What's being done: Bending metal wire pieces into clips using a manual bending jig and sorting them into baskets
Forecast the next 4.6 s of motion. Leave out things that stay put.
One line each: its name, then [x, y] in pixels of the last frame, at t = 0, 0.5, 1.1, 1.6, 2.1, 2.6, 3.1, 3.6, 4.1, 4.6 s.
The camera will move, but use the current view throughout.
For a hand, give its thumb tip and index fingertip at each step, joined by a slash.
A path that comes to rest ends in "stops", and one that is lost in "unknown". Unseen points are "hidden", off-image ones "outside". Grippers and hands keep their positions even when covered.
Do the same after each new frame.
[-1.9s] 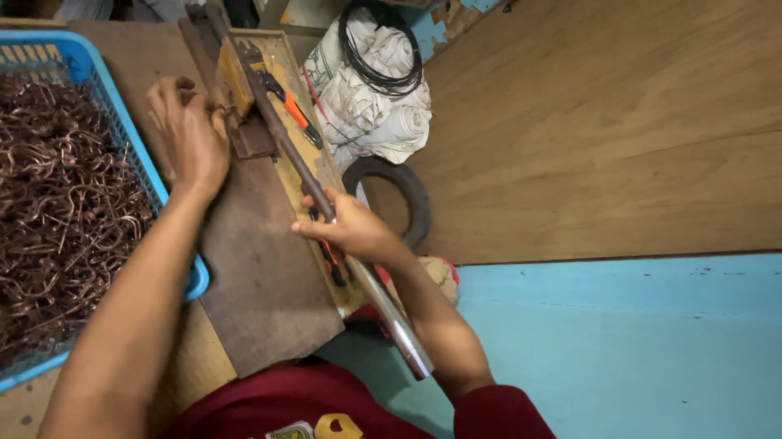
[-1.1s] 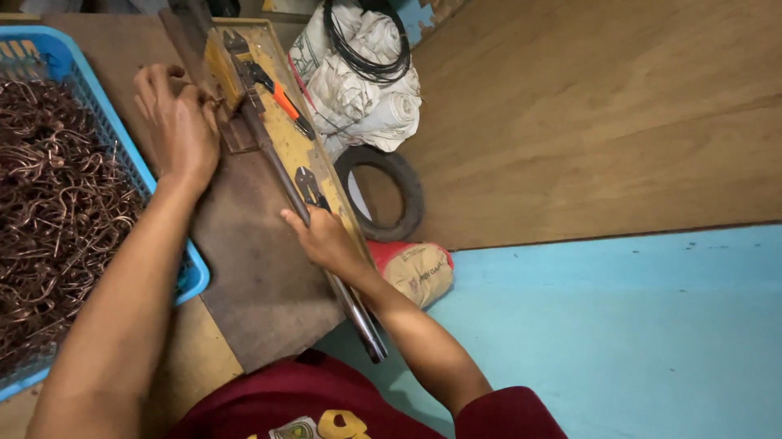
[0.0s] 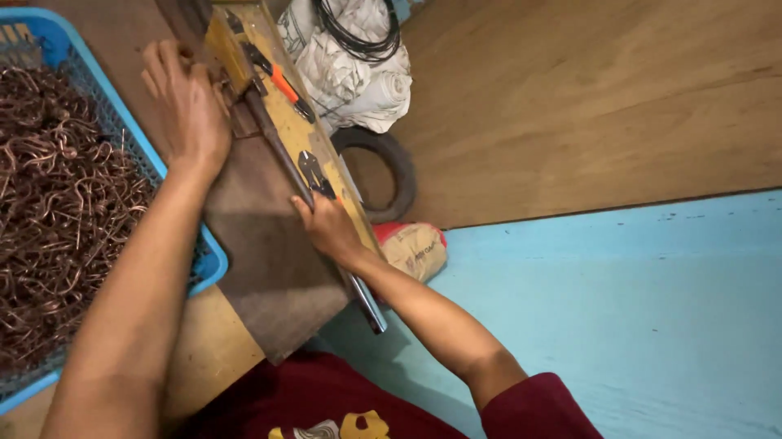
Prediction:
long steel bending lever: [290, 171] [284, 168] [287, 166] [284, 165] [321, 169] [304, 174] [297, 184] [293, 191] stops
copper wire clip: hidden hidden hidden hidden [232, 108] [228, 129] [174, 159] [109, 216] hidden hidden
left hand: [203, 89]/[203, 96] [182, 78]/[180, 52] [196, 67]/[199, 76] [215, 95]/[210, 95] [228, 122]/[219, 124] [210, 146]/[196, 148] [159, 175]/[148, 174] [89, 244]/[74, 245] outside outside
right hand: [294, 200]/[311, 211] [292, 202]/[303, 213] [294, 202]/[308, 218] [295, 199]/[306, 212] [311, 199]/[336, 205] [301, 214]/[319, 214] [291, 211]/[304, 201] [139, 215]/[114, 183] [50, 246]/[22, 194] outside

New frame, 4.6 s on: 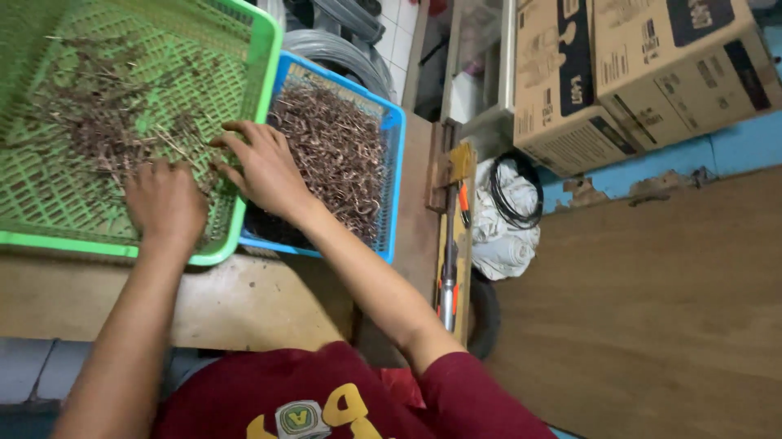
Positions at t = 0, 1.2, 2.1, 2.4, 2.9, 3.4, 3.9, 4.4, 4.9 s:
long steel bending lever: [450, 248] [450, 248] [450, 248] [450, 248] [452, 248] [441, 255] [442, 249] [485, 239] [500, 237]
copper wire clip: hidden hidden [268, 135] [337, 155] [416, 189] [429, 204] [435, 203] [442, 192] [448, 188]
left hand: [191, 190]/[183, 177] [183, 177]/[170, 160] [258, 135]/[259, 132] [325, 161]/[325, 157] [397, 182]/[396, 180] [415, 196]/[408, 203] [416, 200]/[412, 199] [429, 192]/[426, 188] [443, 189]/[435, 183]
right hand: [214, 163]/[214, 142] [174, 104]/[167, 97] [271, 135]/[267, 106] [335, 159]/[341, 126] [451, 245]/[468, 235] [438, 265]/[442, 267] [437, 255]/[439, 262] [474, 240]/[487, 250] [489, 232]/[511, 250]

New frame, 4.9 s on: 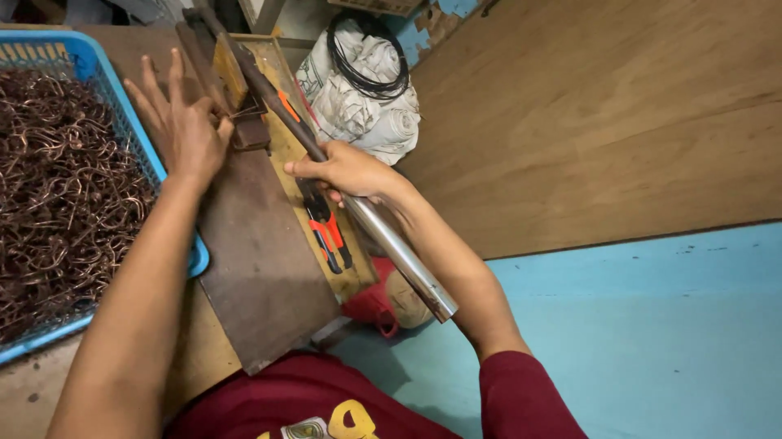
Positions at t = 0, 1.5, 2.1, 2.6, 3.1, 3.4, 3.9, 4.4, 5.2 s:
long steel bending lever: [318, 156] [304, 178] [288, 183] [288, 178] [293, 184] [286, 178] [294, 180] [302, 186] [292, 193]
copper wire clip: [243, 115] [238, 107] [238, 107] hidden hidden hidden hidden [240, 137] hidden
left hand: [237, 119]/[221, 117] [227, 107]/[225, 113] [229, 102]/[223, 97] [221, 103]/[216, 95] [231, 105]/[221, 95] [223, 107]/[222, 114] [220, 113]/[222, 94] [226, 151]/[219, 152] [75, 206]/[52, 204]
right hand: [282, 168]/[323, 177] [293, 195]/[294, 202] [284, 197]/[300, 191] [300, 204]/[287, 190] [291, 206]/[299, 208] [286, 202]/[299, 212] [286, 196]/[307, 206] [295, 195]/[307, 206] [209, 214]/[215, 165]

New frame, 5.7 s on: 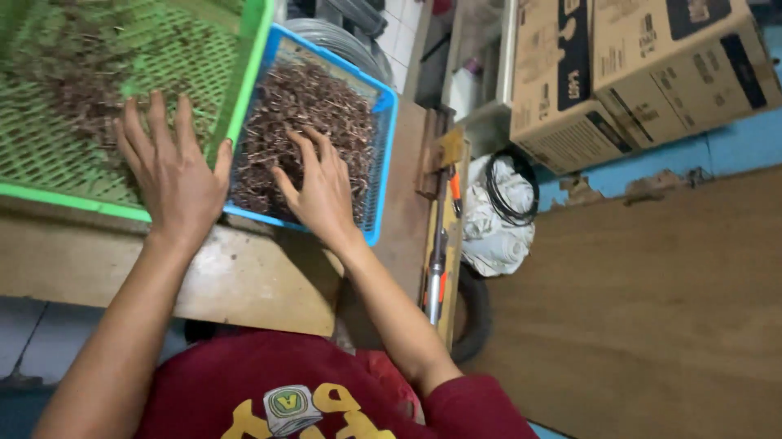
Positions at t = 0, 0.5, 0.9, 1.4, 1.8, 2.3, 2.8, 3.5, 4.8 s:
long steel bending lever: [439, 234] [439, 234] [439, 234] [439, 234] [439, 234] [439, 234] [453, 233] [477, 232] [467, 229]
copper wire clip: hidden hidden hidden [161, 69] [235, 40] [356, 97] [438, 163] [437, 181] [439, 167]
left hand: [225, 136]/[182, 98] [131, 118]/[92, 85] [143, 120]/[112, 96] [134, 81]/[131, 80] [211, 60]/[205, 59] [334, 98]/[333, 97] [420, 158]/[418, 155] [424, 178]/[422, 171] [434, 164]/[433, 161]
right hand: [275, 170]/[291, 134] [166, 114]/[160, 77] [155, 107]/[154, 91] [166, 53]/[162, 51] [246, 30]/[243, 22] [358, 97]/[355, 89] [446, 185]/[455, 178] [465, 231]/[456, 225] [457, 243]/[451, 229]

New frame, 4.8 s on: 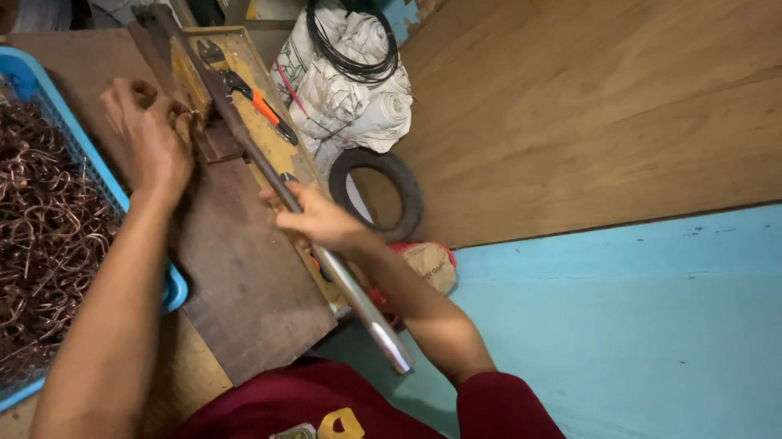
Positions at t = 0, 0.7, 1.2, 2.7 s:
long steel bending lever: [281, 191] [270, 196] [269, 192] [260, 181]
right hand: [278, 224]/[265, 201] [269, 215]/[275, 219] [274, 219]/[285, 197] [271, 218]/[284, 204]

